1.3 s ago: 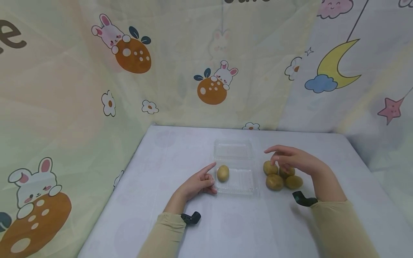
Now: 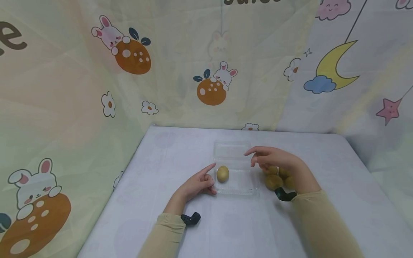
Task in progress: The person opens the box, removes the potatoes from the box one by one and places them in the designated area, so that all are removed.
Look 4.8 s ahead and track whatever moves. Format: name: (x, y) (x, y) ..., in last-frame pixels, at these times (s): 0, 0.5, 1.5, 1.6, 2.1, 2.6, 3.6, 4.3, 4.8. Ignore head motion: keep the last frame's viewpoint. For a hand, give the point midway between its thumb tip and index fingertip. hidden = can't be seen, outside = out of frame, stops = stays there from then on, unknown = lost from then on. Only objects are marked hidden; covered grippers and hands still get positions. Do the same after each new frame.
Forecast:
right hand: (252, 159) (243, 161) (228, 166) (227, 167) (224, 172) (224, 176) (223, 179) (224, 179) (230, 171)

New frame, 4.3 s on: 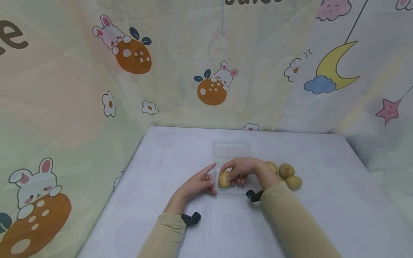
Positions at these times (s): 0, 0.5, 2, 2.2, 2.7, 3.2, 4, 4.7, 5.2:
yellow potato: (225, 180) (231, 171) (281, 165) (288, 166) (299, 170) (306, 173) (303, 176) stops
right hand: (225, 179) (231, 171) (285, 162) (293, 163) (304, 168) (313, 172) (308, 174) stops

